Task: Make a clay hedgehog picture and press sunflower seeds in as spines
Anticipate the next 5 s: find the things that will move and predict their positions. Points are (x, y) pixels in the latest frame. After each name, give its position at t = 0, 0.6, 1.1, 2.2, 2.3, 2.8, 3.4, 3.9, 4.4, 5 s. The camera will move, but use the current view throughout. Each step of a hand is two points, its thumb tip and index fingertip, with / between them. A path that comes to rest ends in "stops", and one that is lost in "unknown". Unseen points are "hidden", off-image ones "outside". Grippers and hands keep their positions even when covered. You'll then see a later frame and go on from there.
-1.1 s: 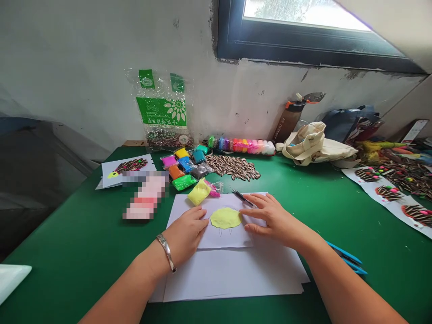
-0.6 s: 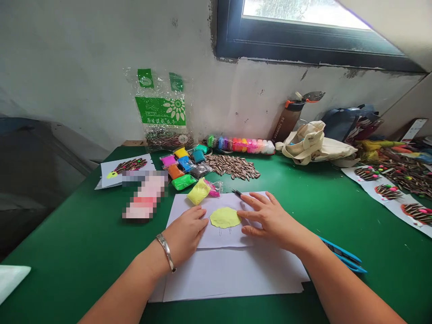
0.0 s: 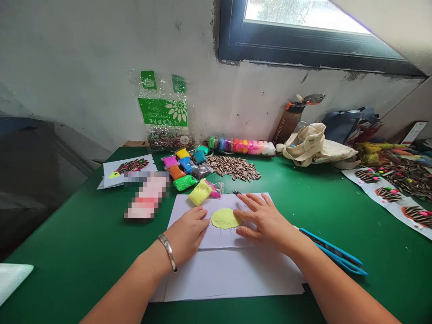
right hand: (238, 229)/(234, 216) (234, 236)/(227, 212) (229, 239)/(225, 217) (234, 230)/(231, 212) (234, 231)/(231, 212) (239, 227)/(236, 214) (237, 228)/(234, 216) (237, 229)/(232, 215) (243, 216)/(238, 204) (245, 219)/(238, 211)

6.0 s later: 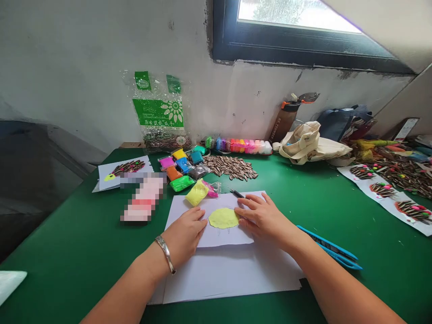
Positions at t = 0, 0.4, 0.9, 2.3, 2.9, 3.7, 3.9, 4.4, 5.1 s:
right hand: (242, 220)/(234, 215) (240, 218)/(233, 207) (234, 225)/(229, 213) (231, 228)/(228, 214) (225, 229)/(222, 212) (231, 227)/(228, 212) (229, 228)/(225, 210) (235, 234)/(229, 218) (238, 223)/(230, 205)

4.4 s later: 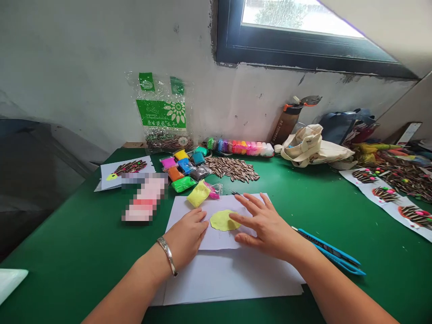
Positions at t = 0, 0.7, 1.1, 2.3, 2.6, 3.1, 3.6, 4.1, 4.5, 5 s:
right hand: (236, 236)/(230, 219) (240, 224)/(231, 206) (233, 226)/(231, 198) (236, 217)/(234, 201) (239, 219)/(235, 202) (240, 218)/(235, 201) (237, 217)/(234, 201) (237, 215)/(234, 200) stops

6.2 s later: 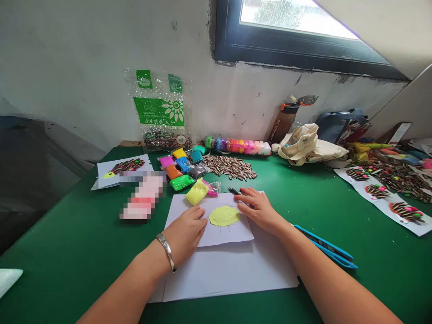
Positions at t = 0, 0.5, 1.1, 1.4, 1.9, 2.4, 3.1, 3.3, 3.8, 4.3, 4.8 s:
small white paper with hedgehog outline: (225, 228) (225, 226) (224, 227) (224, 227) (226, 227) (228, 226) (227, 226) (228, 226) (233, 227) stops
striped sunflower seed: hidden hidden hidden hidden hidden hidden hidden (238, 193) (237, 204) stops
left hand: (204, 224)/(210, 224) (203, 225)/(210, 225) (204, 223)/(210, 226) (208, 222)/(215, 220) (219, 230)/(224, 217) (218, 231)/(223, 216) (218, 229)/(223, 218) (222, 231)/(227, 219) (235, 239)/(236, 216) stops
right hand: (238, 205)/(233, 199) (237, 208)/(233, 198) (235, 206)/(232, 196) (233, 200)/(228, 191) (237, 195)/(232, 187) (240, 180)/(233, 178) (238, 175)/(233, 175) (240, 194)/(238, 200) (242, 204)/(239, 207) (240, 206)/(237, 211) (240, 205)/(238, 212)

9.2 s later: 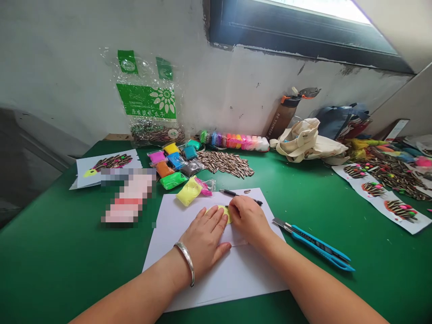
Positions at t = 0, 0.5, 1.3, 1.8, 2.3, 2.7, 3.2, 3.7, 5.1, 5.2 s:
right hand: (233, 205)/(231, 211) (233, 205)/(232, 211) (234, 204)/(231, 208) (227, 201)/(222, 205) (226, 202)/(223, 208) (227, 202)/(224, 209) (229, 202)/(227, 210) (231, 204)/(228, 211) (234, 205)/(232, 212) (233, 205)/(232, 213)

